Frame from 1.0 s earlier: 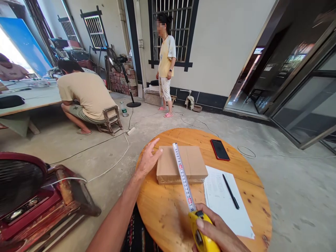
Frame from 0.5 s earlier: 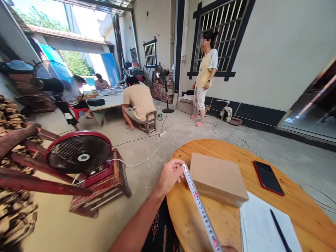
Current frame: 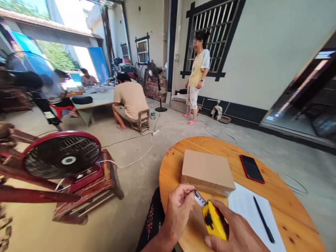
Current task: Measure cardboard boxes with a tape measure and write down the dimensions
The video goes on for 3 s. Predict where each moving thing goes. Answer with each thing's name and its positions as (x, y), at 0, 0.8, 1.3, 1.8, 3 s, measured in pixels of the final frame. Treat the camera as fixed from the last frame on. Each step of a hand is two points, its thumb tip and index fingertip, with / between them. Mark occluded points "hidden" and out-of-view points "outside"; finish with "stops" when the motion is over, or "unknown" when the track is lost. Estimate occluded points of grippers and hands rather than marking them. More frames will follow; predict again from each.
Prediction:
yellow tape measure: (215, 221) (205, 163) stops
brown cardboard box: (207, 172) (207, 172) (193, 168) (189, 167) (189, 167)
black pen: (264, 219) (264, 219) (264, 219) (268, 221) outside
left hand: (196, 194)/(196, 192) (183, 186)/(178, 172) (182, 171)/(172, 159) outside outside
right hand: (209, 240)/(205, 208) (224, 166)/(227, 159) (220, 192)/(219, 182) (271, 226)/(266, 223) outside

